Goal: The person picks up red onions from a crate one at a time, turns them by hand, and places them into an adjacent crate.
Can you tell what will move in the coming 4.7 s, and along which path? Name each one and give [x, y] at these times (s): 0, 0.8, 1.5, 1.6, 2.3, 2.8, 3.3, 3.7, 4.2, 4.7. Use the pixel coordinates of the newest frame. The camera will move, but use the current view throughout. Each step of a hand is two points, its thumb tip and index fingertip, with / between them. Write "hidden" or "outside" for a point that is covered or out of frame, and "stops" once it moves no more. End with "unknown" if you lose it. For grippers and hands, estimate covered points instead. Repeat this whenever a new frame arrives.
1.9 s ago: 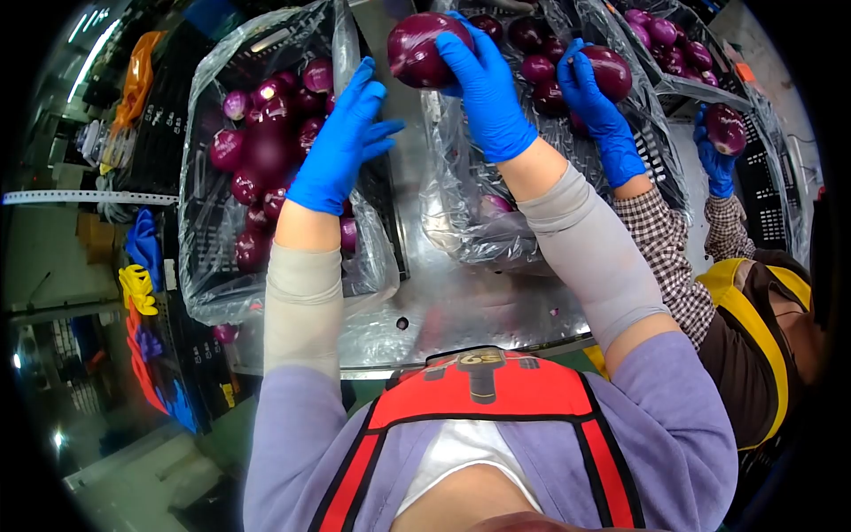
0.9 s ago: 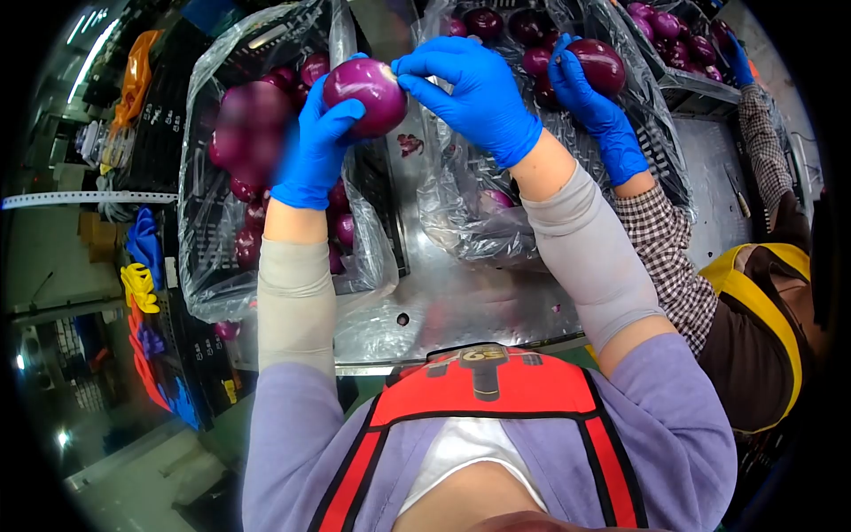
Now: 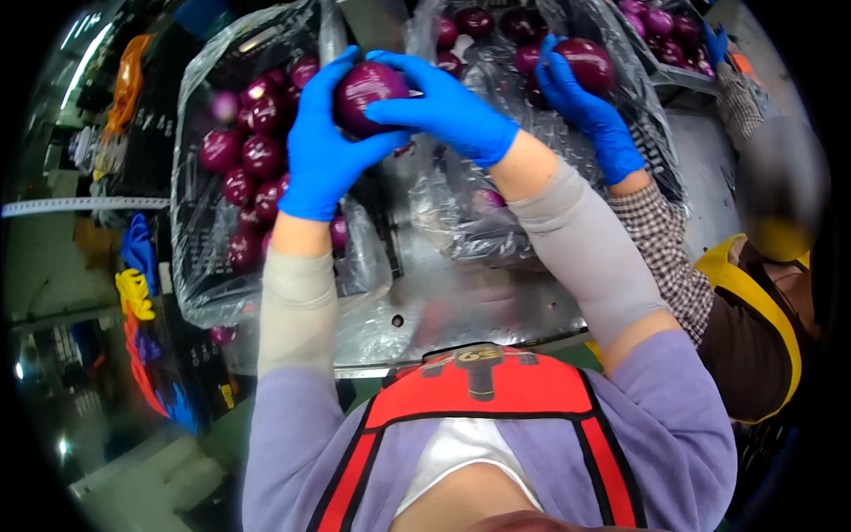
dark red onion: [371, 98] [573, 40] [677, 42] [678, 44] hidden hidden hidden hidden hidden hidden
large purple onion: hidden [537, 171] [537, 171] [537, 171] hidden hidden [522, 150] [463, 77] [413, 78] [400, 82]
left hand: [402, 132]/[344, 58] [390, 113]/[351, 50] [391, 115]/[360, 54] [396, 117]/[363, 55] [372, 105]/[348, 67] [395, 120]/[381, 80] [394, 122]/[382, 83] [389, 114]/[366, 66] [421, 133]/[369, 52] [340, 77]/[348, 53]
right hand: [377, 97]/[372, 60] outside [548, 69]/[526, 54] [546, 70]/[523, 55] [486, 170]/[480, 162] [517, 186]/[510, 176] [515, 172]/[514, 121] [460, 70]/[480, 45] [452, 45]/[413, 50] [441, 50]/[398, 57]

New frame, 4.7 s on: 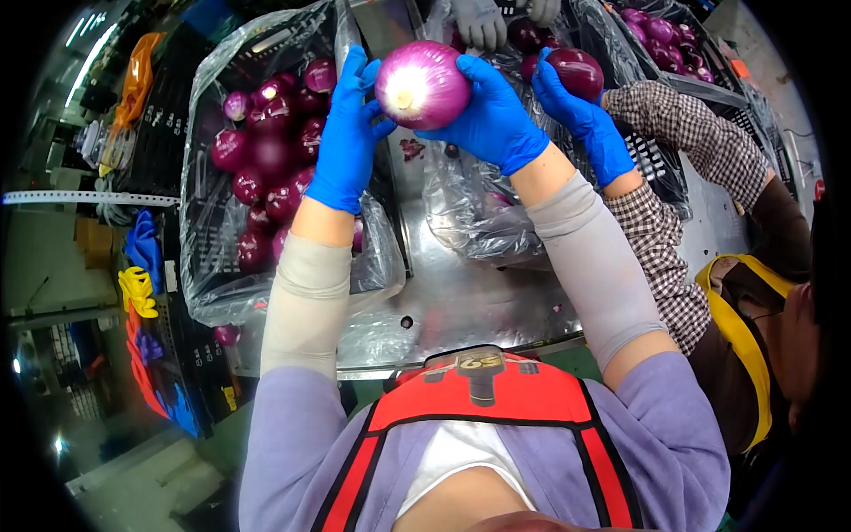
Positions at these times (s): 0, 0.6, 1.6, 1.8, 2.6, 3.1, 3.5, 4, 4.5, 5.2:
large purple onion: [423, 85] [393, 85] [434, 104] [429, 104] [423, 103] [431, 94] [432, 92] [425, 93] [431, 87] [432, 88]
left hand: [364, 78]/[368, 56] [341, 75]/[384, 68] [434, 139]/[427, 93] [424, 134]/[423, 88] [432, 145]/[404, 57] [444, 145]/[381, 47] [442, 137]/[403, 55] [422, 125]/[395, 58] [404, 115]/[395, 69] [417, 115]/[410, 97]
right hand: [460, 57]/[416, 62] [412, 108]/[448, 30] [478, 58]/[439, 44] [474, 57]/[441, 42] [462, 56]/[424, 64] [467, 56]/[421, 60] [468, 59]/[417, 59] [464, 56]/[425, 59] [473, 57]/[448, 55] [478, 57]/[446, 58]

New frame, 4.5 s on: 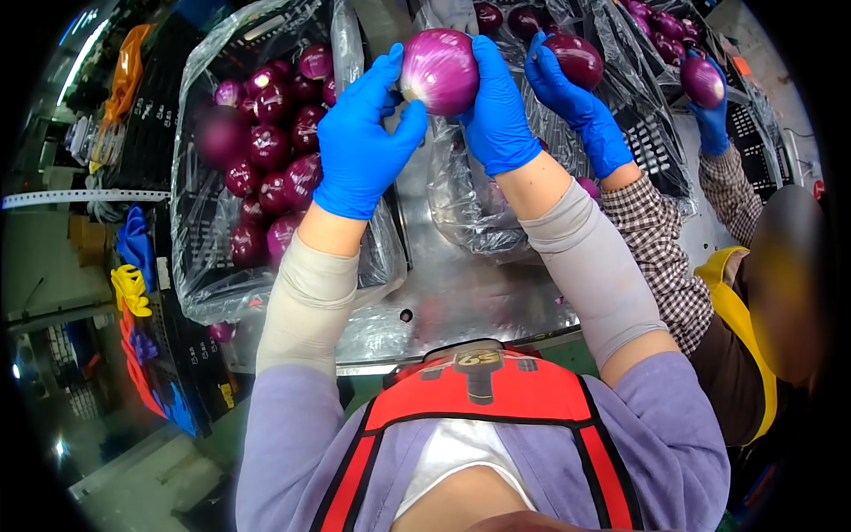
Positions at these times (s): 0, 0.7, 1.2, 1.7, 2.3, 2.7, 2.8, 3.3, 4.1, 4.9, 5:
large purple onion: [439, 72] [439, 73] [447, 69] [418, 82] [409, 67] [426, 64] [427, 65] [427, 71] [420, 79] [405, 91] [401, 87]
left hand: [408, 101]/[399, 52] [423, 101]/[416, 82] [366, 76]/[361, 52] [401, 99]/[401, 59] [436, 116]/[357, 33] [435, 116]/[365, 36] [436, 116]/[367, 35] [432, 113]/[370, 34] [389, 89]/[370, 45] [436, 136]/[371, 40] [433, 132]/[364, 36]
right hand: [481, 42]/[454, 40] [486, 42]/[451, 44] [500, 38]/[453, 34] [462, 54]/[475, 11] [452, 48]/[420, 42] [475, 40]/[423, 37] [475, 40]/[425, 36] [474, 47]/[438, 37] [469, 42]/[418, 55] [417, 83]/[420, 47] [416, 84]/[424, 39]

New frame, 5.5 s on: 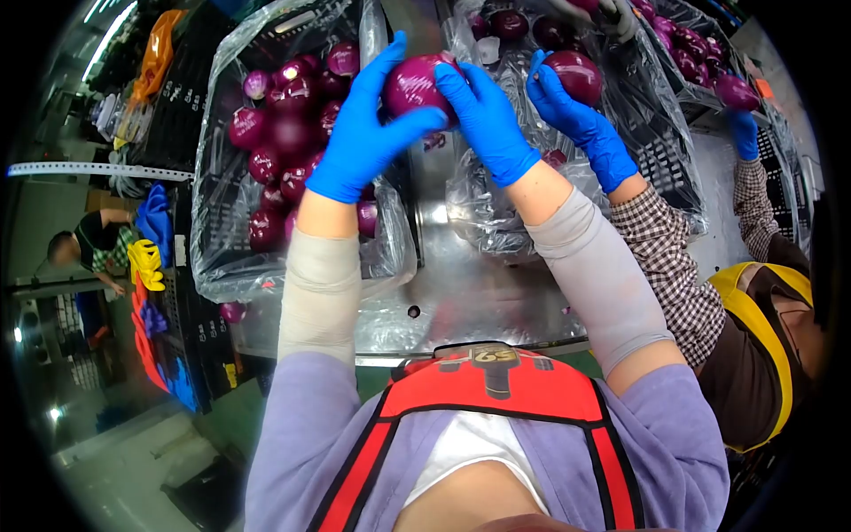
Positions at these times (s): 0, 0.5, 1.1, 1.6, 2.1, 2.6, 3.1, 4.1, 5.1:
large purple onion: [423, 90] [329, 84] [249, 183] [245, 192] stops
purple onion with pale root end: hidden hidden hidden hidden [525, 189] [525, 189] [509, 197] [463, 88] [428, 70]
left hand: [427, 103]/[398, 43] [306, 66]/[317, 60] [268, 179]/[240, 160] [244, 189]/[228, 164] [242, 188]/[226, 170] [276, 124]/[259, 83] [443, 111]/[434, 62] [481, 139]/[436, 39] [458, 106]/[394, 34]
right hand: [440, 75]/[441, 63] [483, 53]/[463, 48] [476, 55]/[454, 51] [426, 136]/[431, 107] [537, 249]/[547, 214] [520, 129]/[516, 113] [512, 218]/[497, 194] [471, 127]/[475, 38] [491, 74]/[487, 44]

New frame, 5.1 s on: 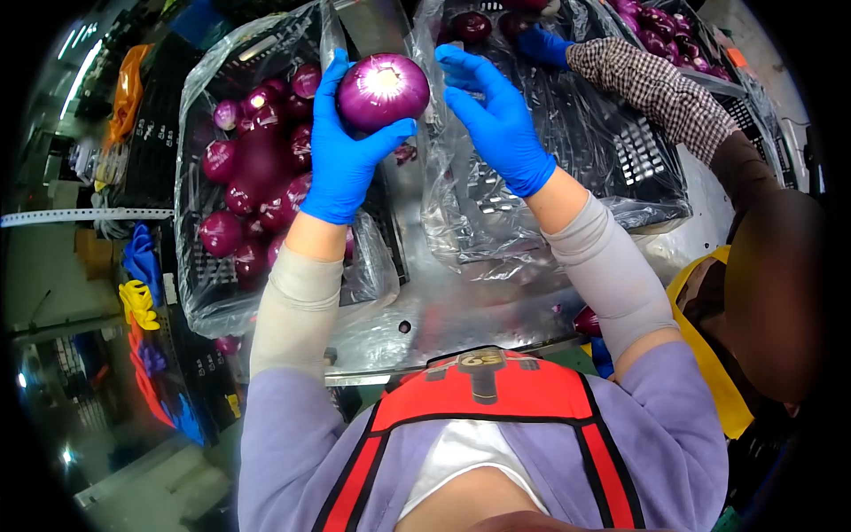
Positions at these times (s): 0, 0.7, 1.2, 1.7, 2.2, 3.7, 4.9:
purple onion with pale root end: [383, 93] [410, 94] [587, 40] [649, 35] hidden hidden hidden
glossy dark red onion: [471, 27] [471, 27] [471, 27] [471, 27] [471, 27] [475, 74] [424, 97]
left hand: [417, 126]/[346, 60] [383, 115]/[365, 71] [377, 116]/[366, 77] [375, 119]/[360, 75] [374, 120]/[362, 75] [383, 126]/[378, 84] [396, 83]/[347, 26]
right hand: [448, 89]/[441, 58] [447, 82]/[405, 86] outside [635, 40]/[667, 32] [625, 25]/[639, 21] [480, 83]/[468, 53] [440, 68]/[403, 75]

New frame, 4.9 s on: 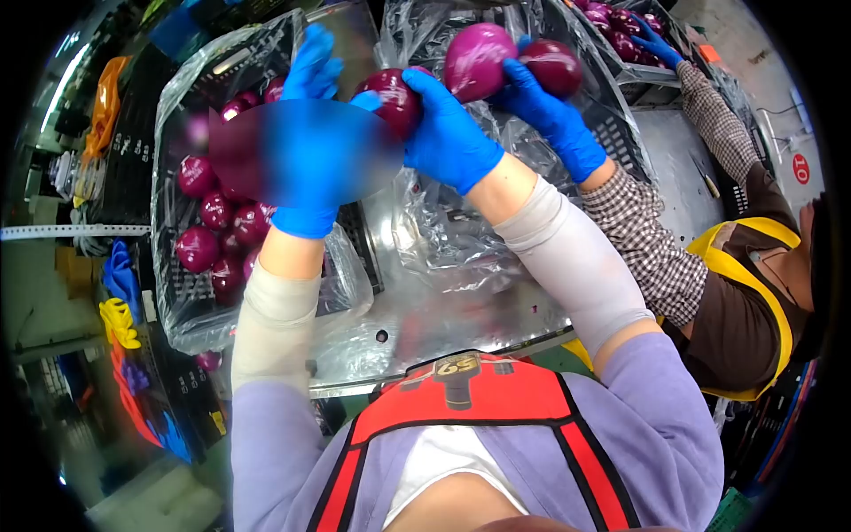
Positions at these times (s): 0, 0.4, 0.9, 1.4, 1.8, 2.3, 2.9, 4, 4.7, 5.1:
glossy dark red onion: [391, 104] [380, 138] [357, 180] [353, 199] [361, 206] [358, 219] [349, 209] [383, 95] [374, 102] [377, 102]
light purple oval onion: [479, 61] [464, 66] [290, 90] [258, 141] [241, 174] [241, 174] [241, 174] [241, 174] hidden hidden
round dark red onion: [549, 69] [549, 69] [549, 69] [549, 69] [458, 87] [342, 102] [216, 181] [260, 227] [222, 220] [221, 221]
left hand: [363, 91]/[314, 35] [485, 74]/[463, 31] [280, 76]/[291, 75] [307, 126]/[273, 79] [454, 119]/[449, 55] [364, 147]/[337, 52] [208, 175]/[273, 125] [254, 208]/[285, 194] [199, 202]/[263, 172] [200, 203]/[254, 173]
right hand: [408, 74]/[371, 83] [382, 90]/[355, 90] [359, 145]/[324, 154] [346, 180]/[318, 173] [351, 195]/[324, 164] [356, 223]/[319, 186] [354, 199]/[318, 174] [431, 55]/[359, 82] stops

